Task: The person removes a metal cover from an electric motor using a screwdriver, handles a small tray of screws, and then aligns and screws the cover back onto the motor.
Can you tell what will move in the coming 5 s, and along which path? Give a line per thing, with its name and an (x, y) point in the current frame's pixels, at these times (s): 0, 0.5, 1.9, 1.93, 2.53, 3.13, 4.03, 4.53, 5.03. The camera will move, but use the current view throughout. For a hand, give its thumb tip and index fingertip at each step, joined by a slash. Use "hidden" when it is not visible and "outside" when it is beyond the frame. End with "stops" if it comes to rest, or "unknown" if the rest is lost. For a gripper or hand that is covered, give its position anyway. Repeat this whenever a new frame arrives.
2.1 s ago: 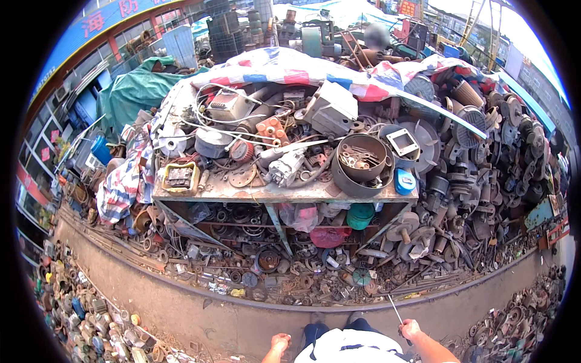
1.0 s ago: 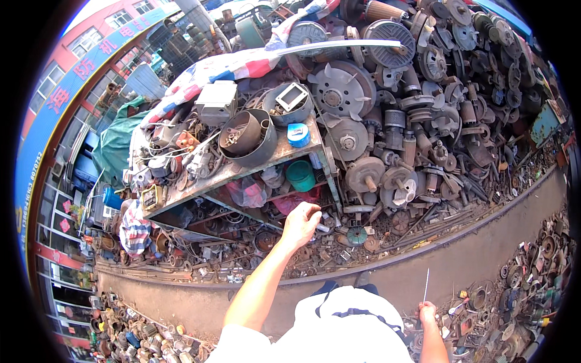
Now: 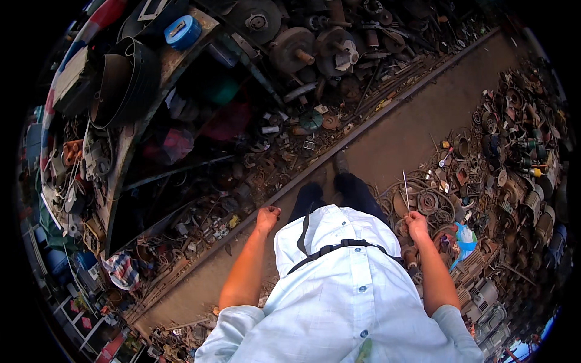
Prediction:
long screwdriver with orange and dark handle: (409, 209) (393, 256) (455, 210) (456, 205) (492, 163) (497, 141) (533, 99) (526, 101) (533, 76)
left hand: (279, 209)/(279, 213) (267, 188)/(264, 190) (426, 75)/(421, 76) (432, 72)/(427, 72) (462, 66)/(458, 66) (479, 46)/(478, 45) (492, 40)/(492, 42) (498, 27)/(500, 28) (499, 29)/(497, 29)
right hand: (405, 216)/(404, 218) (386, 261)/(387, 259) (452, 210)/(451, 211) (453, 207)/(452, 208) (492, 163)/(490, 164) (499, 145)/(496, 148) (533, 99)/(532, 100) (526, 98)/(525, 100) (533, 76)/(532, 77)

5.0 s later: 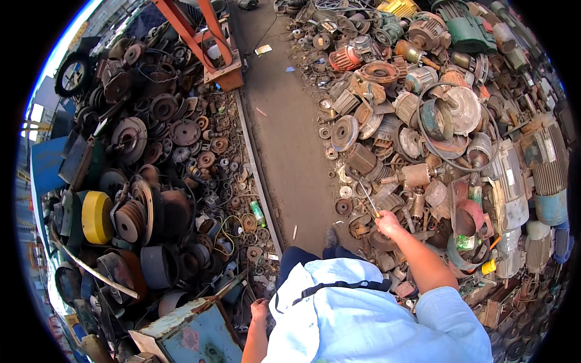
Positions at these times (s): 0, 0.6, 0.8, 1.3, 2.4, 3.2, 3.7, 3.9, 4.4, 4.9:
long screwdriver with orange and dark handle: (375, 211) (370, 187) (358, 168) (313, 58) (304, 13) (285, 30) (292, 32) (290, 35) (301, 29) (303, 23)
left hand: (267, 300)/(267, 299) (236, 190)/(237, 190) (225, 140)/(227, 141) (228, 134)/(230, 137) (234, 41)/(235, 43) (249, 8)/(250, 9) (245, 15)/(245, 16) (251, 11)/(251, 13) (256, 11)/(256, 13) (238, 25)/(239, 27)
right hand: (376, 223)/(377, 220) (364, 187)/(365, 190) (355, 169)/(356, 172) (313, 61)/(316, 63) (300, 14)/(303, 17) (282, 29)/(282, 31) (287, 31)/(287, 33) (286, 34)/(286, 36) (299, 29)/(300, 30) (300, 23)/(301, 25)

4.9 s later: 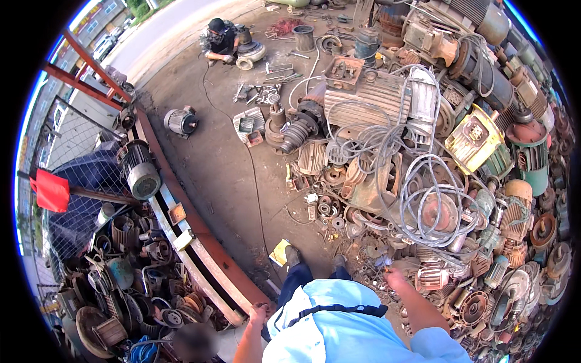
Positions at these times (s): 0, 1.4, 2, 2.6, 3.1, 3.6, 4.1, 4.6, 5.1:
long screwdriver with orange and dark handle: (385, 269) (258, 129) (273, 149) (269, 113) (278, 116) (266, 90) (216, 108) (194, 121) (168, 137)
left hand: (265, 304)/(267, 303) (195, 213)/(197, 214) (174, 164)/(176, 166) (187, 182)/(189, 185) (185, 149)/(187, 153) (212, 188)/(216, 192) (210, 199)/(215, 201) (213, 223)/(217, 224) (205, 196)/(209, 197)
right hand: (384, 275)/(383, 275) (258, 134)/(263, 133) (271, 152)/(275, 154) (266, 116)/(273, 118) (277, 119)/(279, 121) (267, 92)/(268, 94) (220, 105)/(222, 106) (197, 118)/(198, 119) (170, 133)/(170, 135)

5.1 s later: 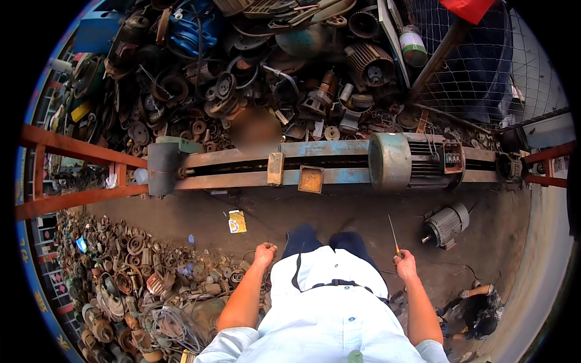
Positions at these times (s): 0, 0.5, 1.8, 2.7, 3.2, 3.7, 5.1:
long screwdriver with orange and dark handle: (397, 247) (416, 227) (411, 271) (416, 272) (454, 214) (458, 176) (459, 178)
left hand: (274, 246)/(274, 246) (295, 230)/(294, 233) (330, 210)/(328, 212) (355, 221)/(349, 221) (431, 163)/(431, 152) (436, 144)/(434, 139) (439, 143)/(434, 138)
right hand: (394, 257)/(397, 251) (418, 242)/(421, 232) (409, 276)/(411, 272) (412, 278)/(413, 278) (448, 211)/(447, 209) (451, 173)/(450, 173) (452, 173)/(451, 173)

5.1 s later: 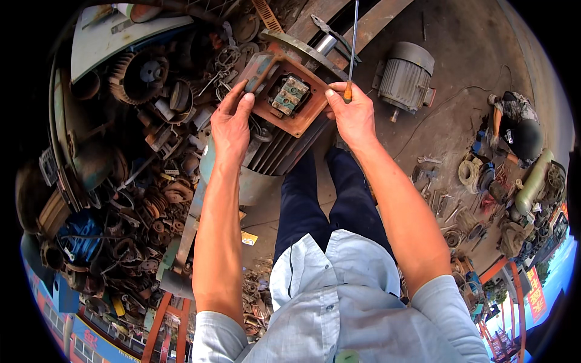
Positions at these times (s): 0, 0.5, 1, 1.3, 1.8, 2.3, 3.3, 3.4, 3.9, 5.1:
long screwdriver with orange and dark handle: (350, 83) (352, 81) (352, 82) (351, 81) (350, 81) (376, 97) (381, 203) (379, 204) (356, 222) (350, 253)
left hand: (251, 94)/(244, 84) (253, 95)/(248, 84) (253, 96)/(247, 85) (251, 97)/(245, 86) (252, 97)/(246, 87) (215, 124)/(215, 119) (245, 218)/(245, 216) (243, 216)/(243, 215) (234, 208)/(234, 211) (253, 227)/(259, 224)
right hand: (327, 91)/(328, 89) (329, 90)/(331, 88) (329, 91)/(331, 89) (327, 91)/(329, 89) (328, 92)/(330, 90) (354, 102)/(354, 93) (374, 210)/(374, 209) (372, 213)/(372, 211) (349, 231)/(350, 228) (375, 266)/(368, 261)

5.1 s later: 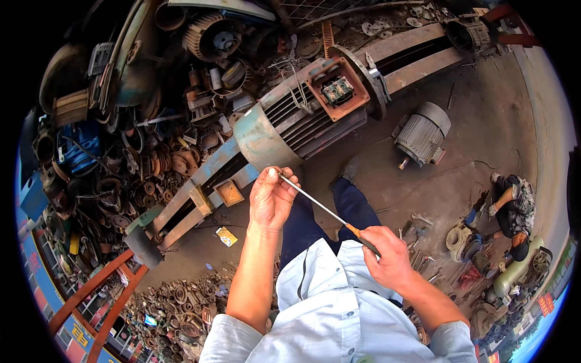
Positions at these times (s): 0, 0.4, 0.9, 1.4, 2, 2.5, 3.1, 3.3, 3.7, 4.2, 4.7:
long screwdriver with orange and dark handle: (348, 225) (371, 214) (380, 183) (379, 153) (379, 124) (380, 115) (380, 104) (382, 106) (394, 122) (410, 143) (395, 163)
left hand: (270, 172)/(276, 172) (293, 160)/(295, 163) (325, 121)/(321, 122) (345, 114)/(344, 108) (348, 109)/(350, 101) (347, 109)/(350, 103) (349, 116)/(350, 106) (346, 120)/(346, 112) (347, 102)/(353, 94) (347, 101)/(354, 95) (325, 113)/(330, 112)
right hand: (367, 248)/(364, 234) (394, 237)/(391, 224) (394, 224)/(405, 208) (380, 197)/(392, 181) (379, 161)/(384, 148) (383, 153)/(386, 140) (396, 140)/(391, 127) (398, 140)/(395, 128) (405, 160)/(409, 146) (414, 186)/(429, 170) (410, 213)/(432, 192)

